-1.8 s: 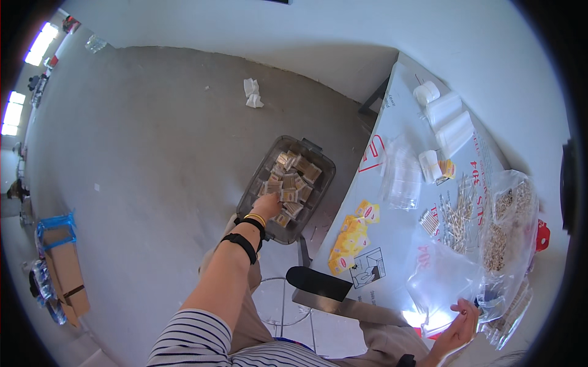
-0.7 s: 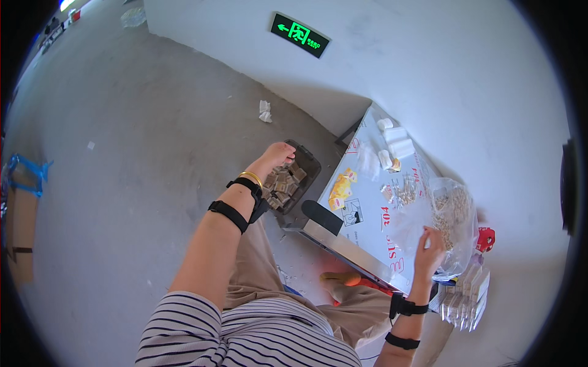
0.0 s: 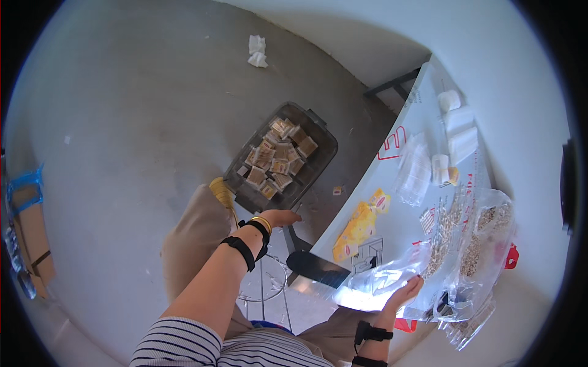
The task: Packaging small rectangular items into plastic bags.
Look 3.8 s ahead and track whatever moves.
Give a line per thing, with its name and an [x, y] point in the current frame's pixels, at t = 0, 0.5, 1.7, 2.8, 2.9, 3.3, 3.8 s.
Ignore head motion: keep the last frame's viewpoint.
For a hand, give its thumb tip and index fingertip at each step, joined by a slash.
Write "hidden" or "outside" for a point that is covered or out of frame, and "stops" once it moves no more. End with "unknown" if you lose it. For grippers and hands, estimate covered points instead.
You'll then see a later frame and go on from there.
small yellow label: [337, 191] [337, 191] hidden [377, 324] [369, 316] hidden hidden
left hand: [290, 222]/[293, 223] [293, 218]/[288, 212] [314, 192]/[313, 191] outside/[377, 357] [347, 359]/[363, 347] [318, 334]/[327, 315] [256, 280]/[257, 254]
right hand: [414, 277]/[411, 277] [397, 275]/[397, 271] [391, 277]/[395, 273] [409, 358]/[412, 357] [409, 352]/[411, 348] [422, 355]/[424, 352] unknown

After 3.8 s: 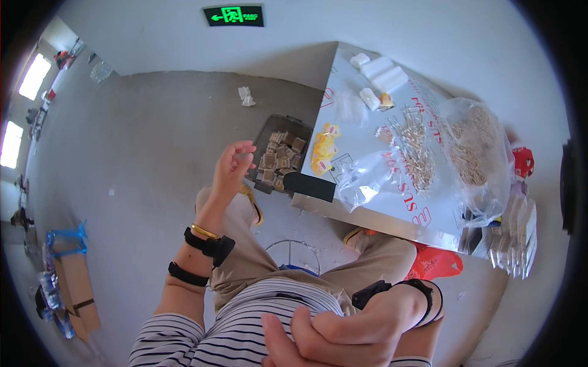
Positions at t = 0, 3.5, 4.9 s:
gray translucent plastic bin: [280, 154] [276, 170] [374, 81]
pile of cotton swab packs: [280, 158] [280, 166] [335, 75]
left hand: [253, 156]/[252, 145] [253, 157]/[249, 155] [355, 28]/[333, 33]
right hand: [307, 359]/[261, 355] [394, 226]/[401, 225] [407, 170]/[407, 163]

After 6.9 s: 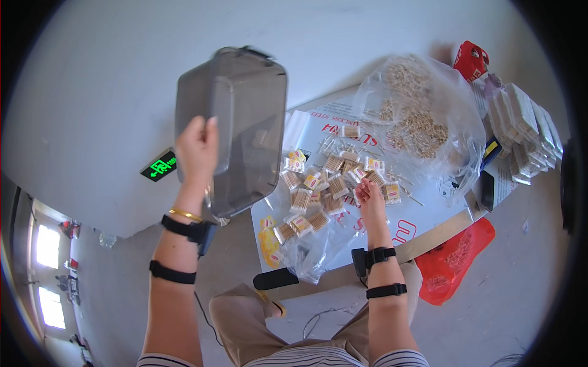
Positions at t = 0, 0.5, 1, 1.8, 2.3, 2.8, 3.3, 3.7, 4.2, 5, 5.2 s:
gray translucent plastic bin: [234, 133] [196, 227] [235, 251] [259, 255] [237, 255] stops
clear zip bag: [311, 252] [311, 252] [311, 252] [311, 252] [311, 252] [305, 256] [310, 227] [281, 269] [223, 324] [221, 328] [223, 330]
small cotton swab pack: hidden hidden hidden hidden hidden [323, 221] [323, 221] [323, 221] [323, 221] [330, 215] [326, 248]
left hand: [213, 119]/[201, 139] [165, 227]/[162, 238] [213, 255]/[208, 258] [237, 257]/[235, 256] [242, 240]/[237, 233] [292, 283]/[287, 273] [288, 281]/[283, 265] [269, 259]/[265, 244] [184, 298]/[180, 295] [215, 317]/[220, 310] [221, 315]/[227, 308]
right hand: [371, 182]/[363, 179] [349, 200]/[348, 198] [303, 192]/[307, 188] [339, 226]/[339, 221] [357, 234]/[358, 229] [312, 267]/[319, 251] [326, 214]/[330, 213] [298, 253]/[301, 251] [338, 251]/[343, 245] [323, 232]/[323, 217] [324, 247]/[331, 238]

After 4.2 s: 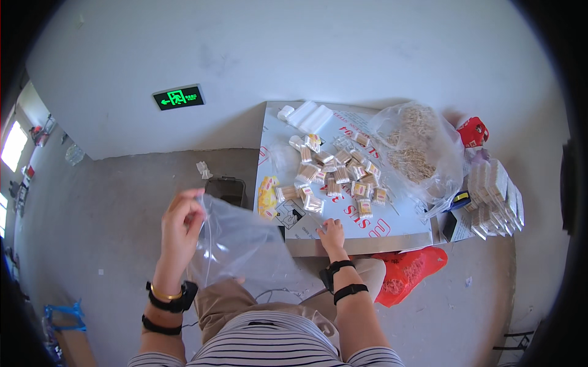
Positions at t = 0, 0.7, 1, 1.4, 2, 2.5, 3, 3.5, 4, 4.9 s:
clear zip bag: [243, 246] [235, 258] [235, 261] [232, 263] [238, 264] [244, 266] [256, 262] [263, 259] [264, 262] [275, 257]
small cotton swab pack: [313, 205] [325, 196] [311, 223] [312, 226] [312, 226] [311, 229] [306, 228] [309, 235] [308, 231] [331, 227]
small cotton swab pack: [306, 194] [306, 194] [306, 194] [306, 194] [316, 204] [312, 209] [314, 212] [317, 220] [316, 219] [340, 220]
left hand: [200, 213]/[200, 207] [221, 244]/[232, 236] [227, 244]/[238, 236] [223, 246]/[233, 238] [226, 249]/[236, 242] [236, 249]/[245, 242] [251, 244]/[259, 237] [259, 238]/[267, 231] [261, 238]/[269, 231] [275, 234]/[283, 227]
right hand: [320, 230]/[326, 225] [315, 208]/[321, 195] [312, 221]/[318, 217] [333, 219]/[333, 211] [317, 214]/[320, 201] [310, 237]/[306, 216] [304, 237]/[305, 215] [308, 245]/[315, 227] [309, 243]/[316, 229] [336, 228]/[331, 223]

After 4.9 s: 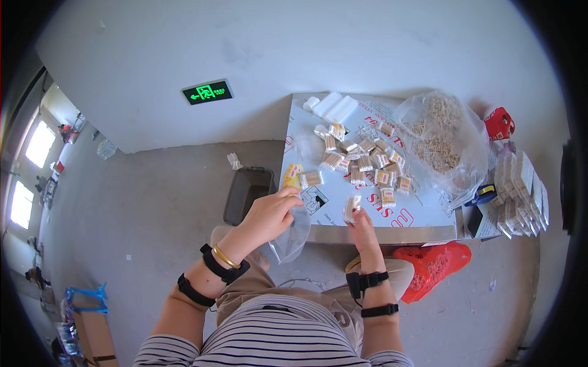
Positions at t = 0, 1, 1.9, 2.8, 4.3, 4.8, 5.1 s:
clear zip bag: [288, 237] [286, 208] [325, 254] [315, 247] [321, 250] [329, 238] [340, 233]
small cotton swab pack: [349, 213] hidden [306, 242] [293, 228] [309, 218] [325, 196] [331, 194]
small cotton swab pack: [355, 204] hidden [315, 238] [302, 213] [315, 226] [328, 209] [337, 206]
left hand: [288, 214]/[296, 207] [313, 234]/[332, 223] [274, 206]/[268, 188] [269, 204]/[307, 199] [276, 211]/[311, 212] [311, 217]/[337, 216] [266, 183]/[288, 176]
right hand: [353, 213]/[349, 209] [321, 243]/[320, 234] [324, 239]/[312, 226] [303, 230]/[307, 217] [293, 236]/[315, 206] [306, 208]/[335, 187] [317, 206]/[341, 188]

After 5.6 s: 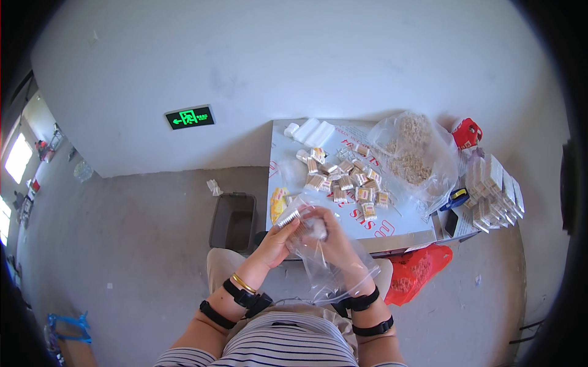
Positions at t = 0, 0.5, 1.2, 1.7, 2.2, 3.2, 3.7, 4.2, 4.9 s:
clear zip bag: [329, 252] [328, 251] [322, 256] [317, 255] [320, 246] [298, 228] [310, 224] [324, 226] [323, 225]
small cotton swab pack: [290, 219] [301, 237] [290, 258] [284, 263] [286, 258] [300, 250] [310, 240] [326, 237] [324, 232]
small cotton swab pack: [313, 228] [312, 232] [297, 240] [286, 245] [284, 237] [293, 234] [309, 232] [325, 230] [325, 224]
left hand: [298, 222]/[305, 210] [290, 224]/[304, 216] [270, 223]/[300, 231] [275, 235]/[293, 231] [276, 233]/[298, 225] [277, 228]/[303, 224] [283, 229]/[311, 231] [319, 221]/[319, 221] [313, 227]/[316, 222]
right hand: [301, 236]/[312, 209] [309, 244]/[316, 213] [305, 247]/[302, 227] [303, 253]/[294, 236] [355, 237]/[359, 238] [306, 210]/[300, 193] [325, 206]/[322, 193] [353, 218]/[351, 216] [368, 218]/[375, 223]

